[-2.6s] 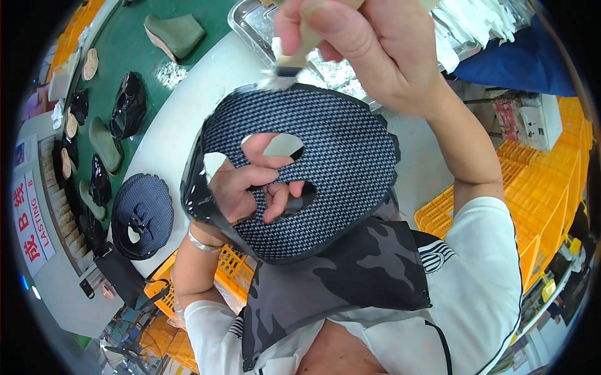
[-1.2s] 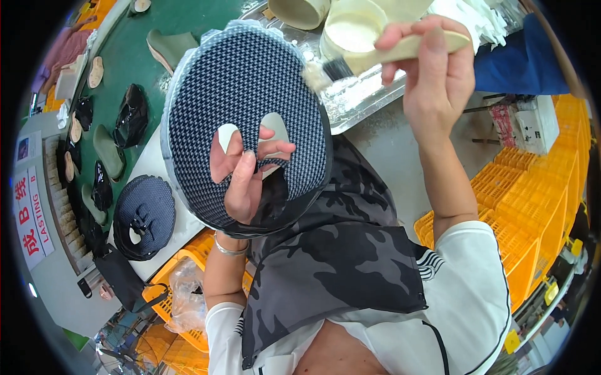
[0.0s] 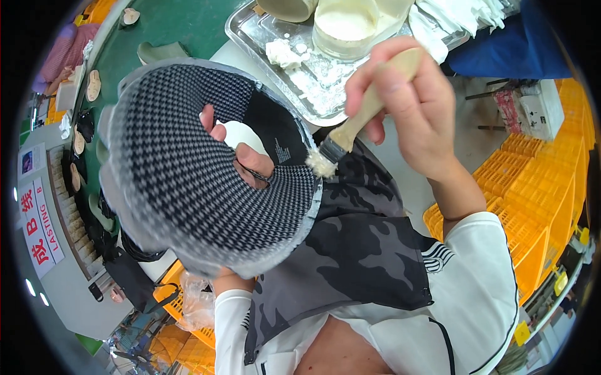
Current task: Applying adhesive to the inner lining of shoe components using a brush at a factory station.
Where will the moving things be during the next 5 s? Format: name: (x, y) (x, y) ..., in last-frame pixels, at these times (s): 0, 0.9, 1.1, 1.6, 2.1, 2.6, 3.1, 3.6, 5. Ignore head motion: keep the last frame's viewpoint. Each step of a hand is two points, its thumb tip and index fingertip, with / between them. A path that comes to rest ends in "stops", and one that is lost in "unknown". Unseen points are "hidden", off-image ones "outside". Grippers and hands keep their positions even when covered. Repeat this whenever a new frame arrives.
wooden-handled glue brush: (364, 112) (318, 46) (320, 14) outside outside (378, 32) stops
black patent shoe upper with checked lining: (211, 167) (218, 143) (242, 119) (217, 75) (218, 98) (267, 137) (262, 149) (274, 153) (276, 163)
small white wiping cloth: hidden hidden hidden (426, 29) (426, 29) (426, 29) (415, 28) (440, 92) (314, 105)
left hand: (239, 140)/(217, 112) (236, 142)/(214, 117) (221, 134)/(209, 115) (196, 105)/(200, 73) (195, 127)/(208, 95) (231, 165)/(259, 143) (228, 175)/(254, 156) (234, 176)/(261, 159) (248, 186)/(272, 167)
right hand: (371, 74)/(362, 74) (337, 29)/(331, 24) outside unknown

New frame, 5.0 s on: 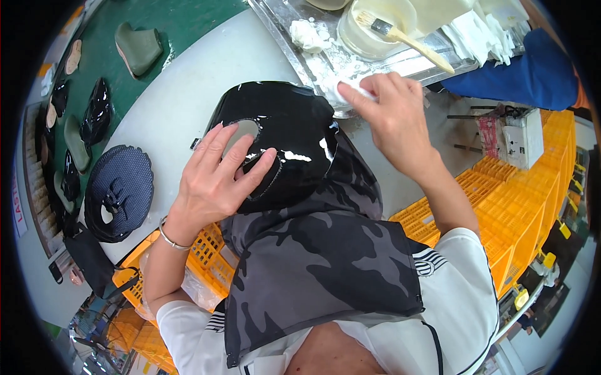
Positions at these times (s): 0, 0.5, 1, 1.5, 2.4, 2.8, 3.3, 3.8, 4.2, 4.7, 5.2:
wooden-handled glue brush: (406, 40) (406, 40) (406, 40) (406, 40) (403, 38) (409, 38) (392, 34) (398, 39) (393, 40) (394, 38) (399, 40)
black patent shoe upper with checked lining: (274, 145) (257, 149) (136, 16) (131, 30) stops
black patent shoe upper with checked lining: (119, 192) (119, 192) (119, 192) (119, 192) (123, 183) (119, 182) (114, 183) (115, 180) (120, 178) (100, 157) (200, 110)
small white wiping cloth: (355, 91) (386, 92) hidden hidden hidden hidden hidden hidden hidden (471, 50) (471, 50)
left hand: (238, 166)/(270, 149) (215, 164)/(240, 139) (130, 30)/(131, 8) (99, 156)/(92, 137) (111, 192)/(97, 166) (111, 191)/(95, 166) (111, 189)/(96, 165) (111, 186)/(99, 158) (117, 182)/(102, 160) (84, 158)/(79, 154) (207, 149)/(205, 128)
right hand: (366, 109)/(350, 89) (410, 107)/(400, 93) (463, 67)/(460, 60) (450, 53)/(448, 40) (416, 50)/(415, 35) (421, 49)/(421, 34) (402, 45)/(394, 33) (409, 52)/(406, 40) (406, 53)/(406, 42) (401, 52)/(400, 39) (411, 52)/(409, 39)

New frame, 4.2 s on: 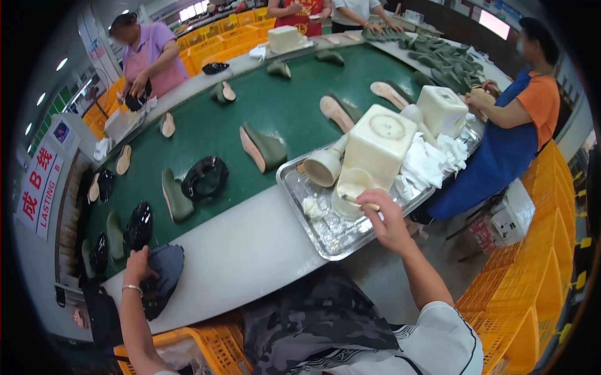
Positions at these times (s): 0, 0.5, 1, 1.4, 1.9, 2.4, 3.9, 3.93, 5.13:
wooden-handled glue brush: (359, 202) (360, 200) (362, 200) (354, 192) (373, 190) (337, 209) (369, 187) (369, 190) (360, 209)
black patent shoe upper with checked lining: (161, 277) (159, 252) (244, 248) (251, 245) (279, 256) (314, 282) (298, 247) (297, 247) (278, 216)
left hand: (154, 279)/(146, 255) (140, 244)/(137, 238) (245, 275)/(246, 261) (231, 262)/(235, 255) (268, 257)/(275, 242) (307, 281)/(314, 268) (289, 257)/(290, 238) (287, 257)/(288, 237) (276, 238)/(267, 211)
right hand: (367, 208)/(364, 201) (365, 208)/(362, 200) (370, 206)/(366, 199) (360, 197)/(355, 191) (399, 175)/(388, 173) (335, 205)/(331, 194) (400, 172)/(389, 172) (398, 175)/(388, 175) (381, 182)/(377, 182)

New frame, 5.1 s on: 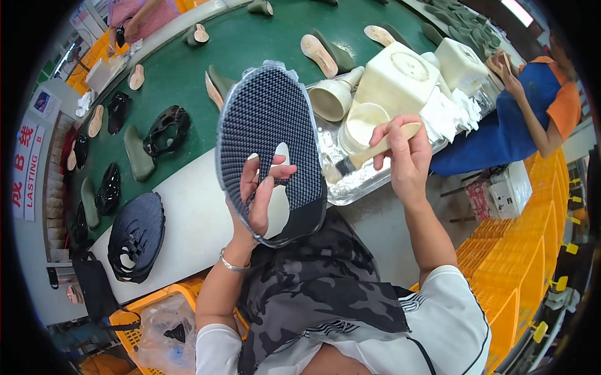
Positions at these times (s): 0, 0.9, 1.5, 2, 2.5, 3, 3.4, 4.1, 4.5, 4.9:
wooden-handled glue brush: (371, 152) (363, 167) (371, 192) (360, 206) (381, 117) (390, 80) (391, 87) (398, 81) (394, 77) (389, 80)
black patent shoe upper with checked lining: (271, 155) (308, 181) (267, 204) (259, 211) (267, 150) (244, 109) (245, 106) (231, 83) stops
left hand: (267, 181)/(258, 148) (282, 183)/(279, 169) (263, 189)/(260, 170) (269, 202)/(262, 183) (250, 170)/(235, 148) (227, 133)/(219, 99) (231, 108)/(223, 86) (166, 166)/(162, 151) (134, 251)/(122, 231) (137, 245)/(118, 222)
right hand: (398, 124)/(393, 123) (371, 142)/(371, 138) (389, 168)/(384, 161) (367, 194)/(372, 179) (397, 98)/(399, 90) (404, 51)/(399, 54) (403, 55)/(397, 59) (414, 49)/(406, 52) (408, 50)/(403, 54) (405, 51)/(399, 54)

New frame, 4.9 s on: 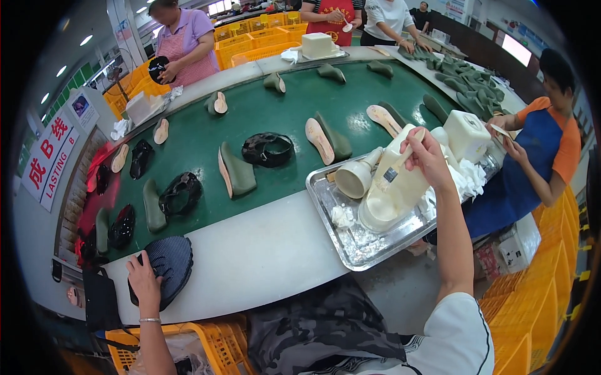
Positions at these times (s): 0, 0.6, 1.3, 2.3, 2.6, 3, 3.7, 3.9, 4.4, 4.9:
wooden-handled glue brush: (400, 161) (399, 161) (398, 190) (387, 216) (359, 241) (392, 233) (388, 223) (402, 228) (406, 238) (396, 246)
black patent shoe upper with checked lining: (165, 270) (173, 270) (262, 243) (313, 277) (328, 299) (328, 292) (333, 287) (330, 283) (332, 266) (332, 244)
left hand: (157, 281)/(143, 255) (138, 259)/(136, 257) (250, 279)/(239, 256) (298, 277)/(317, 257) (322, 290)/(339, 271) (317, 290)/(337, 269) (312, 288)/(325, 264) (309, 286)/(317, 262) (302, 280)/(301, 250) (299, 261)/(294, 234)
right hand: (413, 135)/(409, 137) (412, 135)/(409, 137) (407, 181)/(406, 177) (414, 212)/(404, 200) (389, 252)/(372, 239) (395, 236)/(388, 228) (401, 216)/(395, 208) (418, 218)/(410, 211) (426, 223)/(420, 220) (419, 227)/(413, 225)

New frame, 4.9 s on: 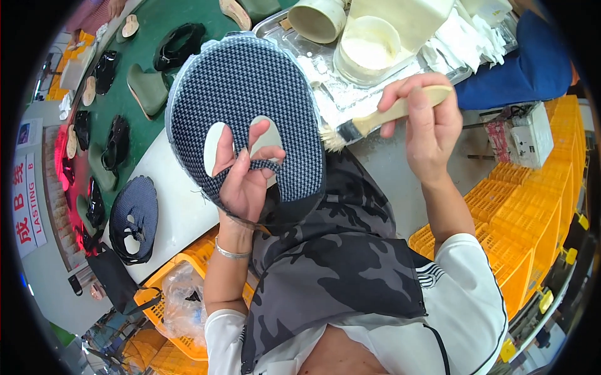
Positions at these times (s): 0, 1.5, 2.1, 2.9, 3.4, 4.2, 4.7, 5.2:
wooden-handled glue brush: (383, 116) (373, 155) (337, 146) outside outside outside outside outside
black patent shoe upper with checked lining: (247, 131) (251, 179) (209, 177) (217, 75) outside outside stops
black patent shoe upper with checked lining: (134, 219) (134, 219) (134, 219) (134, 219) (134, 219) (134, 219) (139, 214) (142, 209)
left hand: (242, 153)/(228, 118) (204, 161)/(221, 151) (213, 195)/(207, 140) (203, 83)/(205, 61) outside (133, 186)/(130, 176) (127, 227)/(116, 217) (116, 217)/(111, 216)
right hand: (424, 85)/(412, 80) (396, 110)/(385, 108) (344, 123)/(347, 112) outside outside outside stops

